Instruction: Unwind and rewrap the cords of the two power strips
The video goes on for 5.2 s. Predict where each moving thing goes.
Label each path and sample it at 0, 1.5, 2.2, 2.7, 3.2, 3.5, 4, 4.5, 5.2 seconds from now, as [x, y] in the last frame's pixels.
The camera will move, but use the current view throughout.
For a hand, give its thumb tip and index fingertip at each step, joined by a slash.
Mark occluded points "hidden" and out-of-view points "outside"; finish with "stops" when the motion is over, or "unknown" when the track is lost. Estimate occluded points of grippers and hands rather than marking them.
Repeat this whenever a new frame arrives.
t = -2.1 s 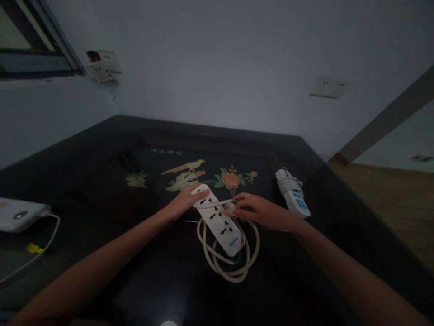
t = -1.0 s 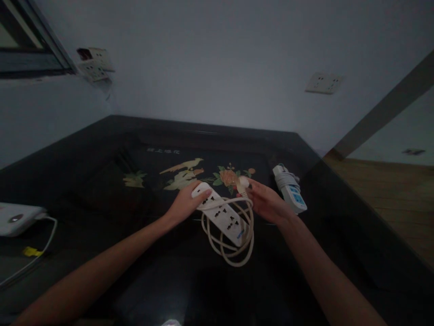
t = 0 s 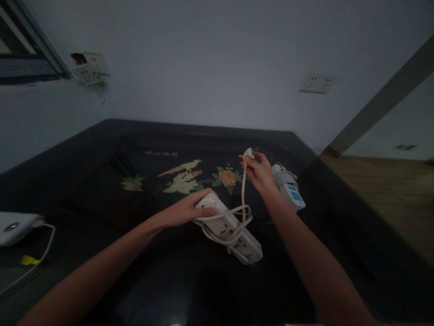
white power strip with cream cord: [228, 227] [232, 234] [231, 230] [230, 229] [229, 227] [227, 226] [225, 219] [214, 185] [200, 179]
left hand: [217, 211]/[217, 207] [221, 218]/[219, 204] [220, 211]/[216, 202] [219, 211]/[216, 201] [217, 207]/[214, 200] [216, 206]/[213, 199] [212, 204]/[211, 194] [195, 181]/[191, 174] [186, 199]/[178, 180]
right hand: [244, 158]/[254, 155] [246, 171]/[248, 158] [243, 206]/[222, 193] [234, 204]/[226, 208] [227, 214]/[220, 216] [223, 234]/[218, 225] [223, 212]/[212, 198] [258, 189]/[252, 186] [218, 178]/[211, 176]

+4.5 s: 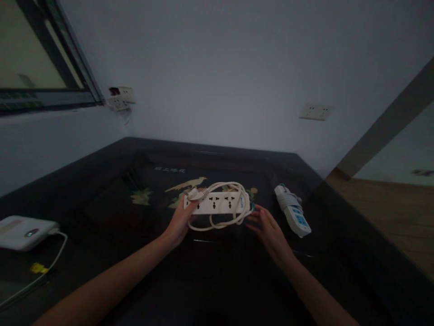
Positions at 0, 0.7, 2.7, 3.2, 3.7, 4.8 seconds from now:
white power strip with cream cord: [218, 203] [205, 196] [161, 189] stops
power strip with blue sockets and grey cord: [292, 210] [292, 210] [292, 210] [292, 210] [291, 210] [225, 221]
left hand: [200, 198]/[197, 191] [191, 215]/[184, 196] [154, 207]/[150, 194] [147, 210]/[135, 182] [168, 192]/[169, 189] [222, 241]/[223, 225]
right hand: [261, 209]/[254, 206] [222, 196]/[215, 193] [167, 195]/[171, 190] [188, 201]/[185, 199] [296, 207]/[309, 199] [242, 239]/[253, 213]

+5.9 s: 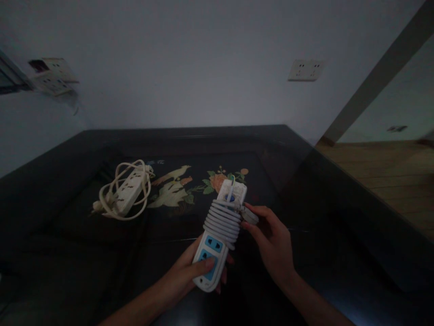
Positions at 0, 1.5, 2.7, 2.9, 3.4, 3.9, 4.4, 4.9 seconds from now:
power strip with blue sockets and grey cord: [220, 234] [235, 249] [204, 209] [206, 206] [240, 265] [216, 224] [213, 222] [237, 268]
left hand: [215, 259]/[224, 241] [218, 283]/[229, 238] [200, 234]/[199, 212] [201, 232]/[197, 207] [205, 307]/[226, 245] [204, 257]/[212, 223] [202, 245]/[207, 217] [201, 312]/[227, 255]
right hand: [244, 221]/[243, 208] [274, 201]/[271, 195] [211, 266]/[204, 267] [231, 236]/[224, 232] [274, 200]/[265, 197] [215, 274]/[199, 266] [264, 200]/[261, 195] [225, 241]/[215, 227]

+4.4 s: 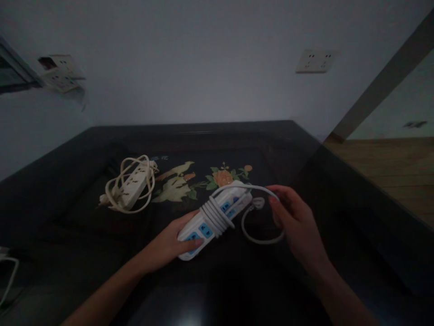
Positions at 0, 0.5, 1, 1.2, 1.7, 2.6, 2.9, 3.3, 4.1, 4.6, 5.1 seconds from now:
power strip with blue sockets and grey cord: [216, 218] [240, 265] [207, 207] [220, 235] [230, 252] [225, 265] [219, 247] [218, 227] [225, 256] [224, 259] [206, 213]
left hand: [205, 240]/[210, 212] [202, 306]/[229, 251] [202, 226]/[202, 205] [204, 259]/[215, 226] [195, 289]/[222, 246] [194, 290]/[220, 253] [183, 282]/[214, 249] [199, 263]/[216, 232] [195, 284]/[217, 247] [191, 287]/[218, 256] [196, 229]/[200, 206]
right hand: [268, 197]/[265, 192] [227, 237]/[217, 223] [248, 215]/[244, 218] [275, 195]/[270, 193] [220, 236]/[213, 223] [275, 197]/[267, 192] [266, 207]/[252, 197] [213, 277]/[204, 251] [277, 196]/[270, 198] [221, 238]/[216, 230] [248, 233]/[248, 242]

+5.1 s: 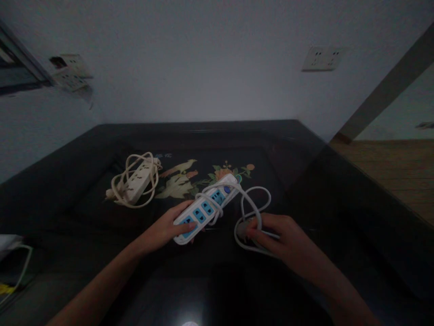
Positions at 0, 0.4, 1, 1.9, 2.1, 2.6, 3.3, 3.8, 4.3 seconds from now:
power strip with blue sockets and grey cord: [207, 209] [228, 267] [200, 196] [191, 189] [187, 186] [187, 186] [181, 192] [200, 218] [201, 220]
left hand: [197, 225]/[201, 203] [182, 288]/[214, 252] [195, 213]/[196, 197] [184, 214]/[191, 203] [188, 203]/[190, 193] [189, 201]/[189, 191] [182, 213]/[183, 196] [194, 239]/[195, 216] [195, 240]/[198, 216]
right hand: [247, 229]/[247, 238] [266, 210]/[257, 194] [244, 221]/[240, 223] [252, 214]/[243, 203] [258, 211]/[250, 205] [286, 191]/[277, 185] [294, 209]/[288, 202] [277, 216]/[275, 215] [278, 238]/[274, 234]

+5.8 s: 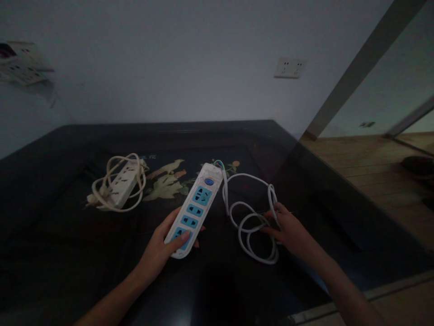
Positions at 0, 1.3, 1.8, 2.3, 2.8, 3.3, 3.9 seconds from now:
power strip with blue sockets and grey cord: [195, 210] [220, 251] [214, 228] [212, 229] [213, 229] [215, 235] [196, 208]
left hand: [192, 229]/[190, 209] [186, 283]/[207, 238] [190, 259]/[200, 222] [192, 257]/[202, 220] [197, 253]/[204, 220] [199, 261]/[208, 225] [184, 237]/[178, 203]
right hand: [264, 226]/[261, 223] [286, 244]/[286, 259] [259, 235]/[269, 244] [259, 227]/[246, 220] [248, 203]/[250, 187] [240, 225]/[232, 191] [211, 220]/[211, 205]

